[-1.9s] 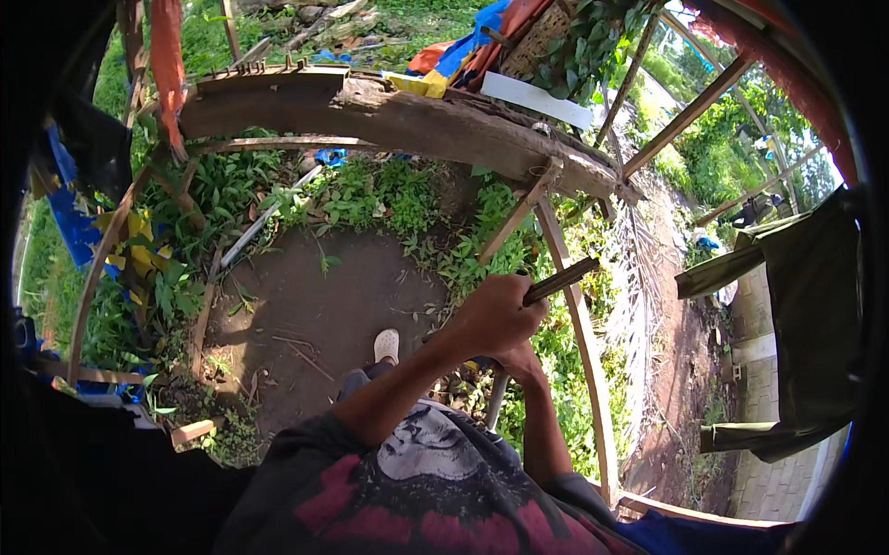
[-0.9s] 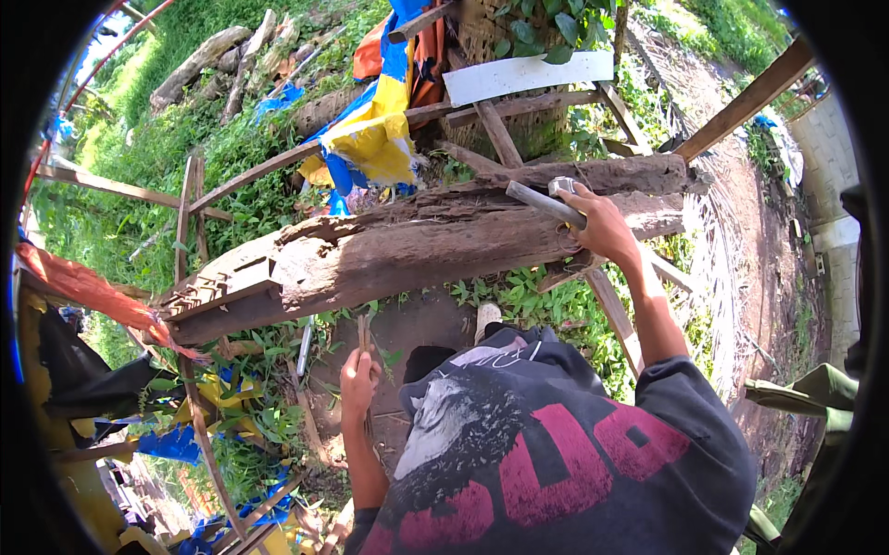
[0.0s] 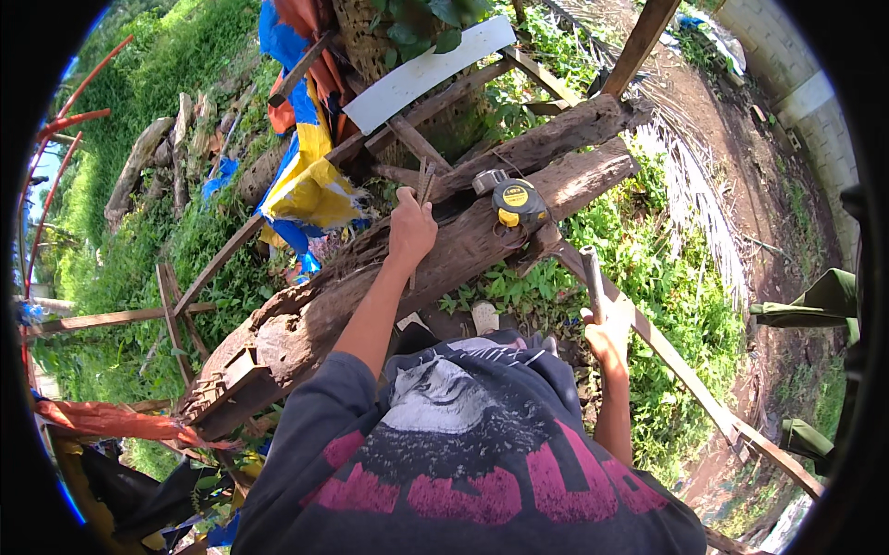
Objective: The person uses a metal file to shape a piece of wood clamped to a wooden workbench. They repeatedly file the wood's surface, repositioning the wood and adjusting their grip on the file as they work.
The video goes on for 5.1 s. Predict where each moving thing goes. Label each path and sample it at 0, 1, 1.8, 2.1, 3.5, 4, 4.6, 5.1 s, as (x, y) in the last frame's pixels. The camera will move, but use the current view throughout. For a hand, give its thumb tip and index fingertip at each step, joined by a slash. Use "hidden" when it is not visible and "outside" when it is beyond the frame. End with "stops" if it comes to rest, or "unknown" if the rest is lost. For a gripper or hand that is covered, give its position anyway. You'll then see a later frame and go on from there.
grey metal pipe: (597, 298) (561, 297) (390, 296) (341, 345) (337, 354) (336, 347) (339, 342) (346, 340)
bundle of short rebar rods: (418, 215) (420, 218) (402, 240) stops
short ribbed rebar rod: hidden hidden (211, 368) (227, 368) (234, 363) stops
left hand: (428, 203)/(412, 194) (427, 220)/(416, 227) (205, 378)/(203, 374) (221, 378)/(220, 371) (223, 377)/(223, 366) stops
right hand: (585, 321)/(591, 313) (554, 313)/(559, 304) (406, 329)/(431, 341) (351, 378)/(369, 391) (356, 383)/(362, 375) (349, 366)/(354, 356) (356, 364)/(360, 355) (363, 365)/(367, 355)

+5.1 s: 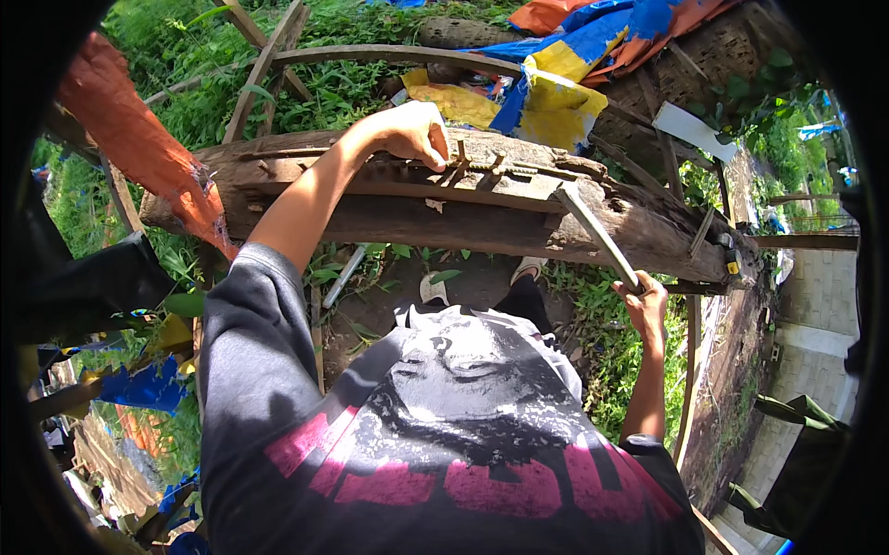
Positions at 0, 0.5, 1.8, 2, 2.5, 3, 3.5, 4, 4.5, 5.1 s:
grey metal pipe: (611, 253) (606, 251) (624, 232) (625, 209) (605, 197) (605, 185) (604, 205) (547, 290) (549, 307) (484, 323)
short ribbed rebar rod: (475, 165) (479, 164) (482, 166) (486, 164) (481, 166) (478, 162) (470, 165) (499, 140) (495, 153) (488, 160)
left hand: (436, 170)/(444, 158) (437, 167)/(442, 157) (437, 166)/(437, 156) (435, 166)/(437, 156) (439, 166)/(438, 158) (438, 166)/(435, 157) (432, 165)/(427, 151) (468, 139)/(461, 132) (458, 149)/(454, 143) (454, 157)/(451, 152)
right hand: (619, 284)/(628, 278) (615, 285)/(624, 282) (625, 248)/(643, 246) (627, 227)/(644, 214) (610, 210)/(628, 196) (608, 199)/(625, 187) (604, 215)/(628, 216) (548, 301)/(569, 316) (549, 378)/(544, 372) (445, 391)/(449, 405)

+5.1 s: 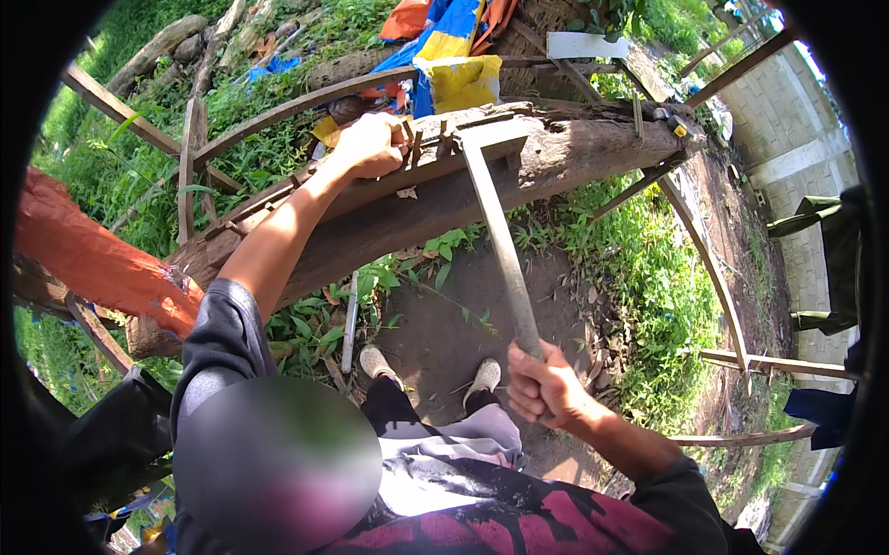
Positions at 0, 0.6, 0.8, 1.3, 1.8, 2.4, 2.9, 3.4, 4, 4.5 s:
grey metal pipe: (508, 266) (367, 233) (359, 237) (346, 229) (459, 162) (487, 103) (485, 77) (552, 135) (574, 140) (549, 134)
short ribbed rebar rod: (433, 139) (437, 145) (435, 145) (428, 141) (420, 56) (411, 130) (421, 153) (406, 162) (389, 173) (392, 175)
left hand: (403, 150)/(398, 149) (435, 184)/(419, 161) (434, 184)/(416, 166) (416, 156)/(406, 151) (411, 105)/(414, 107) (450, 142)/(446, 141) (449, 133)/(451, 137) (390, 165)/(375, 164) (361, 193)/(334, 180) (348, 201)/(332, 189)
right hand: (509, 348)/(519, 364) (275, 263)/(272, 275) (278, 255)/(276, 255) (259, 260)/(257, 263) (428, 204)/(433, 195) (515, 150)/(504, 147) (515, 121)/(510, 120) (578, 162)/(584, 160) (592, 147)/(601, 144) (566, 137)/(568, 124)

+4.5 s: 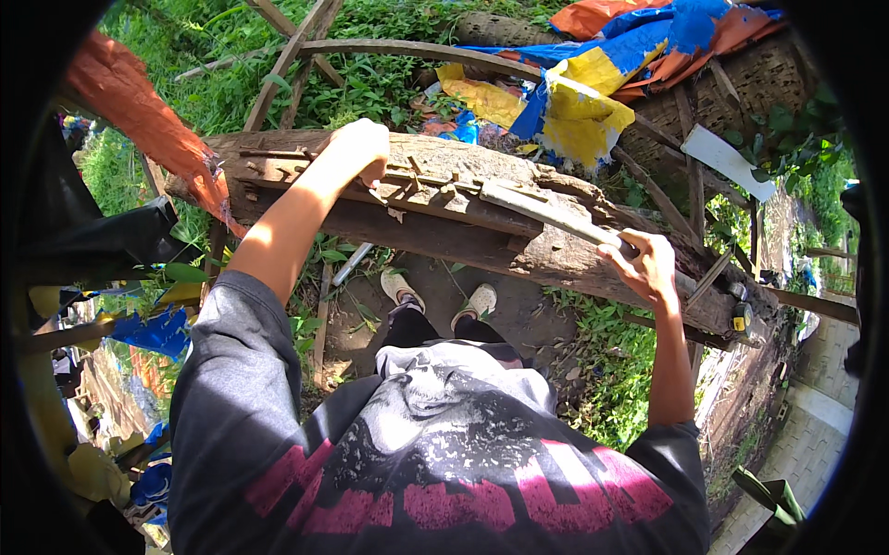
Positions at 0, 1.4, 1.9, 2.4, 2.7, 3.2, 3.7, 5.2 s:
grey metal pipe: (590, 233) (488, 306) (460, 329) (383, 286) (350, 234) (341, 242) (439, 354) (595, 465)
short ribbed rebar rod: (421, 176) (449, 166) (427, 165) (440, 176) (432, 179) (427, 164) (397, 167) hidden
left hand: (365, 181)/(362, 161) (428, 146)/(431, 148) (405, 159)/(393, 148) (411, 164)/(405, 159) (410, 180)/(408, 167) (419, 156)/(418, 142) (407, 168)/(415, 163) (694, 250)/(680, 242)
right hand: (601, 250)/(620, 237) (459, 358)/(482, 368) (433, 390)/(440, 389) (312, 316)/(307, 325) (288, 222)/(276, 237) (259, 246)/(257, 255) (360, 363)/(357, 364) (572, 464)/(558, 469)

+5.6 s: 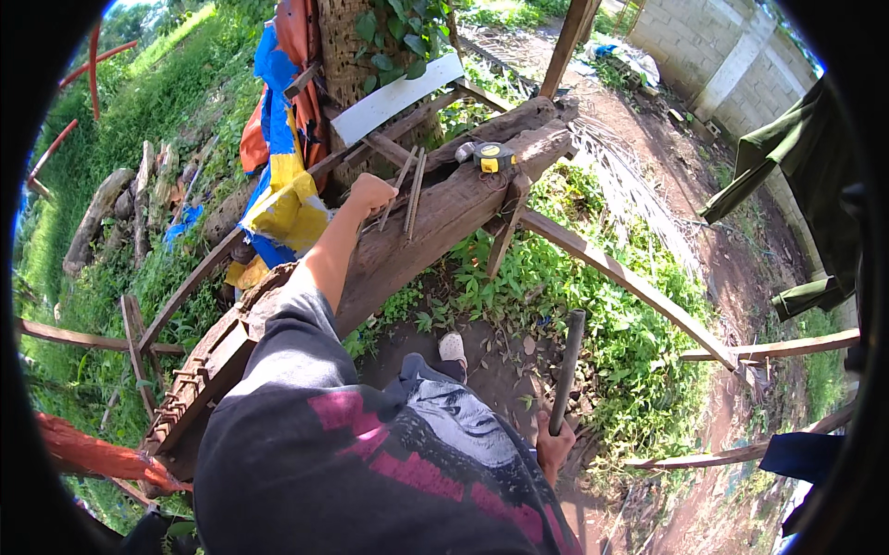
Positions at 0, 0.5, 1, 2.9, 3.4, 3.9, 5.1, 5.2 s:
grey metal pipe: (564, 388) (515, 402) (440, 399) (354, 392) (348, 326) (326, 294) (306, 297) (306, 296)
short ribbed rebar rod: (397, 187) (204, 331) (203, 345) (210, 369) (217, 359) (215, 363) stops
left hand: (395, 191)/(386, 200) (192, 344)/(192, 337) (187, 356)/(192, 347) (204, 387)/(203, 378) (207, 381)/(204, 375) (201, 384)/(201, 378) stops
right hand: (543, 413)/(547, 424) (505, 430)/(506, 438) (443, 435)/(454, 443) (371, 431)/(381, 426) (367, 349)/(378, 329) (349, 298)/(341, 275) (326, 299)/(320, 274) (326, 298)/(321, 274)

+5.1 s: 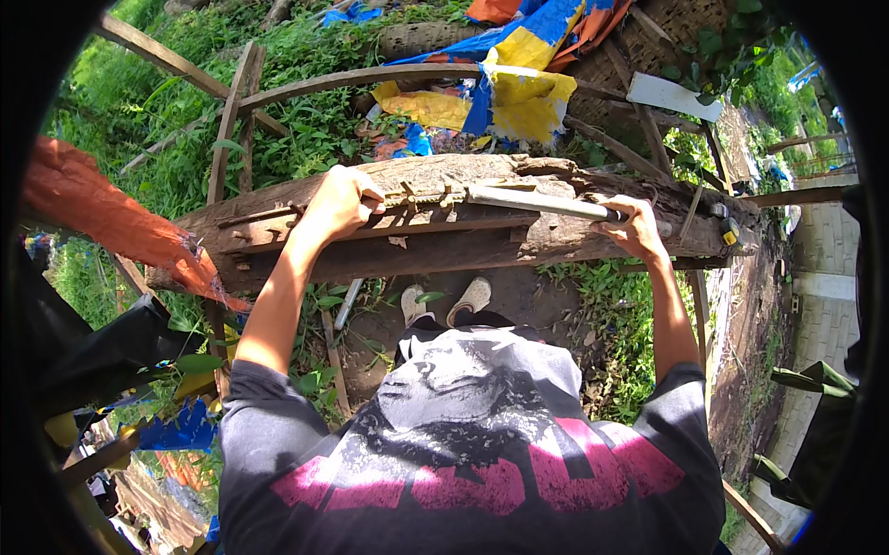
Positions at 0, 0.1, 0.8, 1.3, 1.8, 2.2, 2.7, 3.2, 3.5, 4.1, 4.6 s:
grey metal pipe: (569, 207) (569, 206) (576, 201) (578, 188) (577, 186) (575, 203) (560, 281) (497, 341) (492, 330) (494, 336) (495, 343)
short ribbed rebar rod: (428, 197) (428, 197) (429, 192) (429, 189) (429, 190) (427, 190) (451, 159) (449, 179) (439, 166) (440, 174) (441, 173)
left hand: (371, 204)/(380, 198) (372, 203)/(381, 197) (376, 198)/(385, 191) (375, 199)/(373, 196) (376, 200)/(374, 195) (376, 197)/(383, 190) (409, 161)/(413, 157) (401, 180)/(404, 176) (391, 172)/(388, 169) (394, 175)/(395, 173) (394, 179)/(395, 177)
right hand: (594, 228)/(600, 203) (595, 227)/(599, 202) (599, 223)/(610, 201) (592, 205)/(608, 187) (591, 209)/(608, 187) (594, 216)/(607, 206) (548, 320)/(567, 314) (491, 400)/(492, 394) stops

